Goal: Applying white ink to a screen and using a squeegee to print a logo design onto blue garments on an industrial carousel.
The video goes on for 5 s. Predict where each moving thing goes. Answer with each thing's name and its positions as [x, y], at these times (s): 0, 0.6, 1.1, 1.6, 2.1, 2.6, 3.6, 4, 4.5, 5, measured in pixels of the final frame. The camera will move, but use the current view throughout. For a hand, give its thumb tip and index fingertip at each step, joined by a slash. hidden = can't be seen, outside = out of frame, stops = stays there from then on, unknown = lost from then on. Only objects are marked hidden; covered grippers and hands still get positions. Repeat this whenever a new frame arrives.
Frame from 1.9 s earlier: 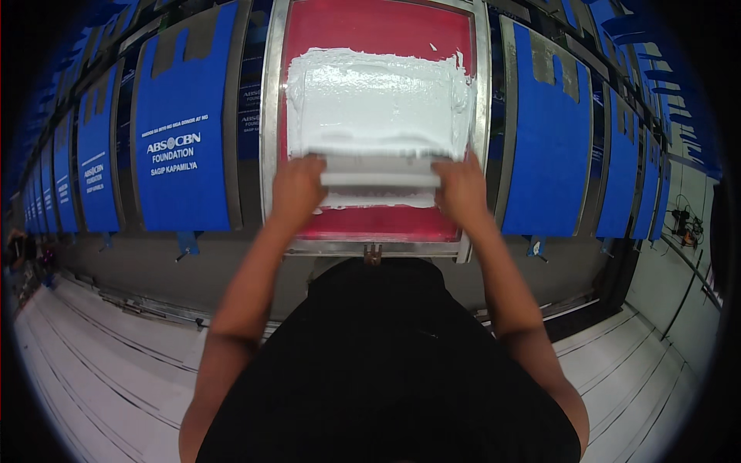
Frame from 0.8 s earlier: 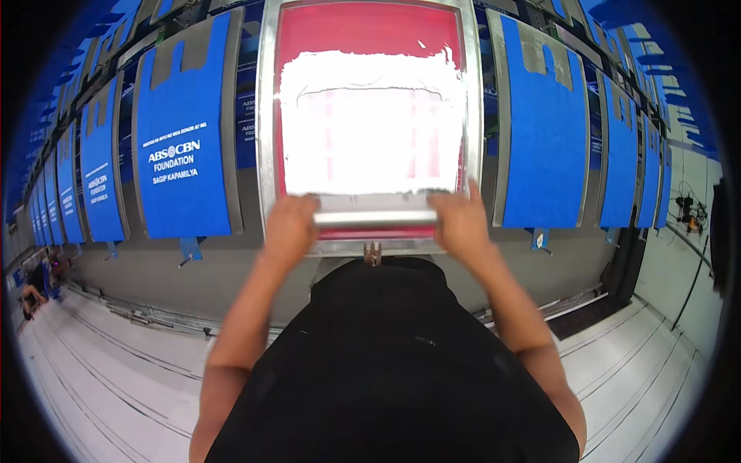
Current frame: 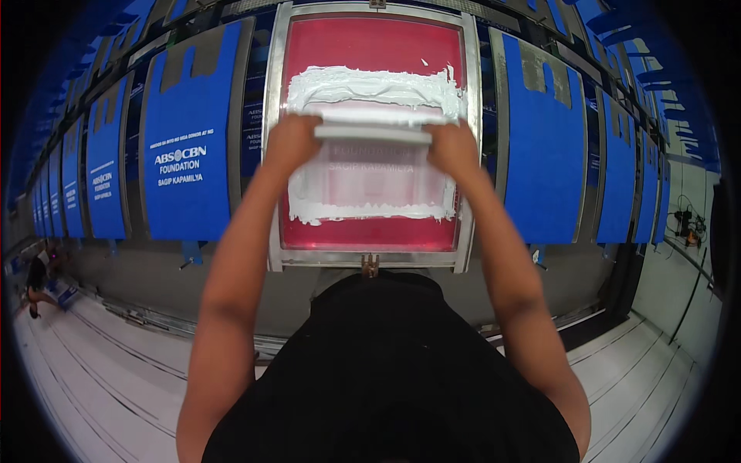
metal-handled squeegee: [373, 135] [363, 66] [359, 119] [365, 194] [370, 164] [472, 181] [536, 170] [541, 173] [534, 169] [561, 203]
aluminum-framed red printing screen: [373, 133] [371, 134] [370, 139] [380, 164] [379, 150] [470, 153] [536, 161] [541, 163] [536, 157] [540, 153]
left hand: [315, 137]/[317, 126] [374, 276]/[368, 283] [378, 275]/[376, 292] [365, 263]/[358, 275] [242, 188]/[241, 188] [351, 207]/[336, 200] [463, 191]/[448, 184] [471, 191]/[454, 184] [489, 196]/[468, 184] [530, 197]/[533, 191]
right hand: [436, 150]/[427, 135] [438, 77]/[424, 60] [417, 132]/[398, 109] [432, 198]/[429, 175] [422, 169]/[430, 145] [533, 192]/[533, 179] [578, 184]/[576, 173] [580, 186]/[577, 171] [579, 181]/[580, 169] [588, 215]/[584, 203]

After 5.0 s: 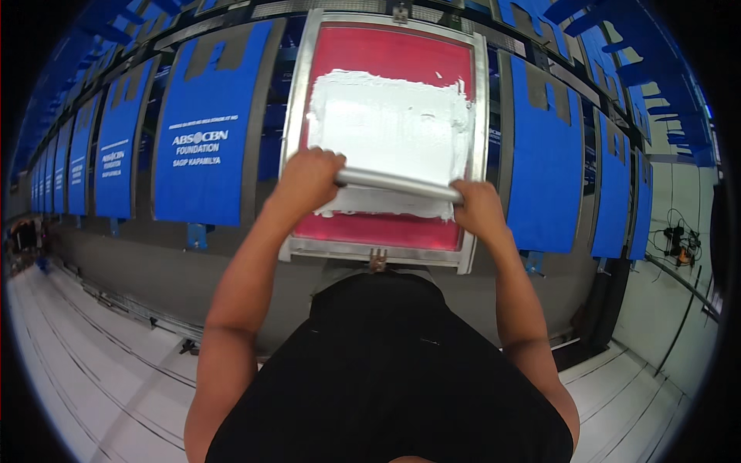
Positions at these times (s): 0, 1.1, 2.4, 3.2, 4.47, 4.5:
metal-handled squeegee: [395, 186] [387, 192] [395, 121] [393, 88] [384, 200] [386, 196]
left hand: [329, 179]/[332, 171] [332, 205]/[337, 188] [342, 120]/[340, 107] [347, 89]/[338, 68] [380, 260]/[368, 274] [380, 259]/[369, 273]
right hand: [464, 206]/[456, 190] [445, 207]/[441, 191] [452, 136]/[442, 118] [460, 104]/[447, 88] [441, 215]/[441, 193] [449, 210]/[452, 189]

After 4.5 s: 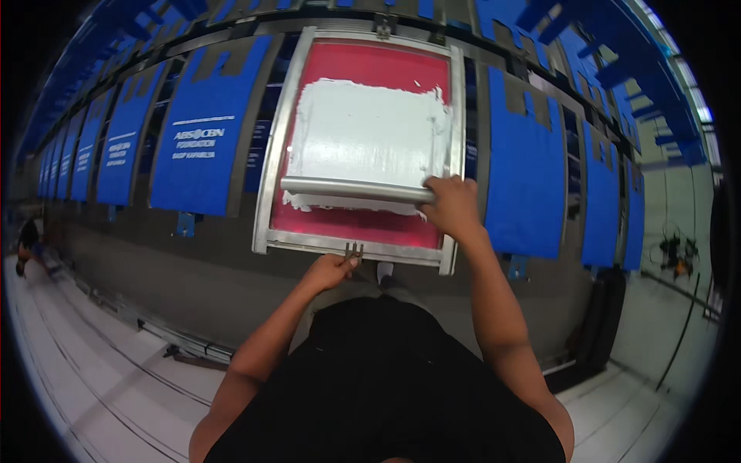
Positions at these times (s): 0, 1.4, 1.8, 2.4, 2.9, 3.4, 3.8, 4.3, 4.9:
metal-handled squeegee: [366, 192] [375, 165] [372, 166] [374, 184] [374, 133] [360, 217] [363, 209] [364, 219] [364, 218]
left hand: [359, 258]/[349, 274] [274, 178]/[269, 168] [276, 176]/[272, 170] [283, 183]/[270, 171] [321, 131]/[321, 122] [308, 224]/[310, 208] [311, 213]/[323, 195] [310, 219]/[320, 206] [316, 219]/[324, 202]
right hand: [428, 207]/[430, 186] [435, 171]/[440, 162] [430, 178]/[435, 167] [431, 191]/[435, 176] [434, 146]/[430, 135] [422, 231]/[414, 214] [416, 221]/[407, 204] [425, 234]/[414, 216] [421, 234]/[411, 215]

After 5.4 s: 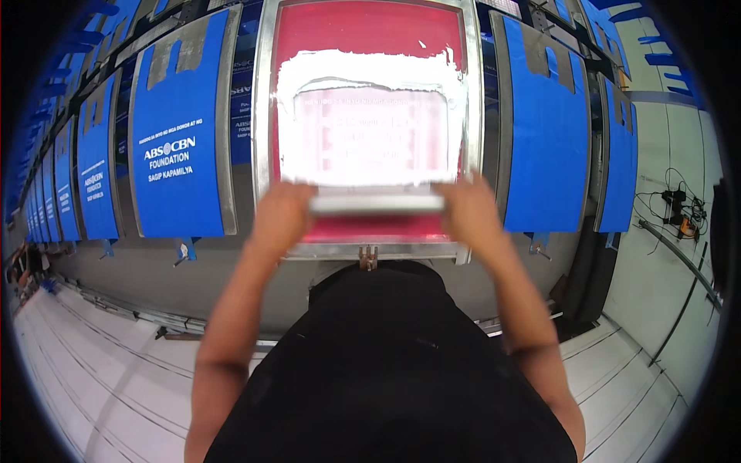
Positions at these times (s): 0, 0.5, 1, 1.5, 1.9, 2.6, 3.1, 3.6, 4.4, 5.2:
metal-handled squeegee: [376, 200] [372, 76] [355, 51] [370, 195] [374, 192] [430, 174] [546, 180] [540, 173] [538, 182] [543, 142]
aluminum-framed red printing screen: [370, 119] [370, 119] [368, 117] [371, 119] [366, 126] [417, 132] [537, 148] [539, 153] [536, 151] [541, 147]
left hand: [306, 210]/[313, 193] [319, 92]/[307, 74] [375, 264]/[375, 273] [380, 265]/[378, 278] [374, 258]/[362, 271] [295, 199]/[285, 188] [466, 185]/[453, 172] [471, 174]/[454, 163] [464, 176]/[447, 166] [508, 147]/[518, 129]
right hand: [455, 211]/[439, 189] [449, 85]/[433, 69] [428, 60]/[413, 41] [420, 209]/[401, 192] [454, 204]/[457, 184] [506, 191]/[508, 171] [587, 199]/[588, 185] [582, 190]/[582, 173] [581, 191]/[580, 176] [571, 155]/[567, 143]

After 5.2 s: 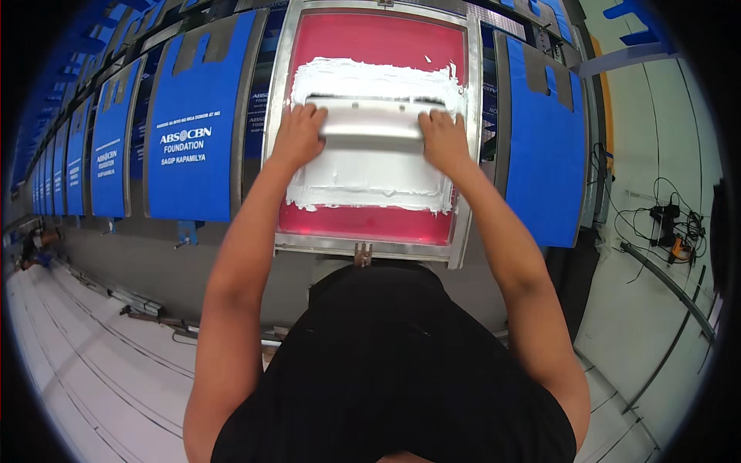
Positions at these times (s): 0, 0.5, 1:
metal-handled squeegee: [373, 120] [370, 214] [376, 98]
left hand: [317, 133]/[324, 111] [310, 226]/[313, 215] [325, 107]/[317, 95]
right hand: [433, 134]/[425, 118] [439, 232]/[431, 213] [444, 115]/[436, 104]

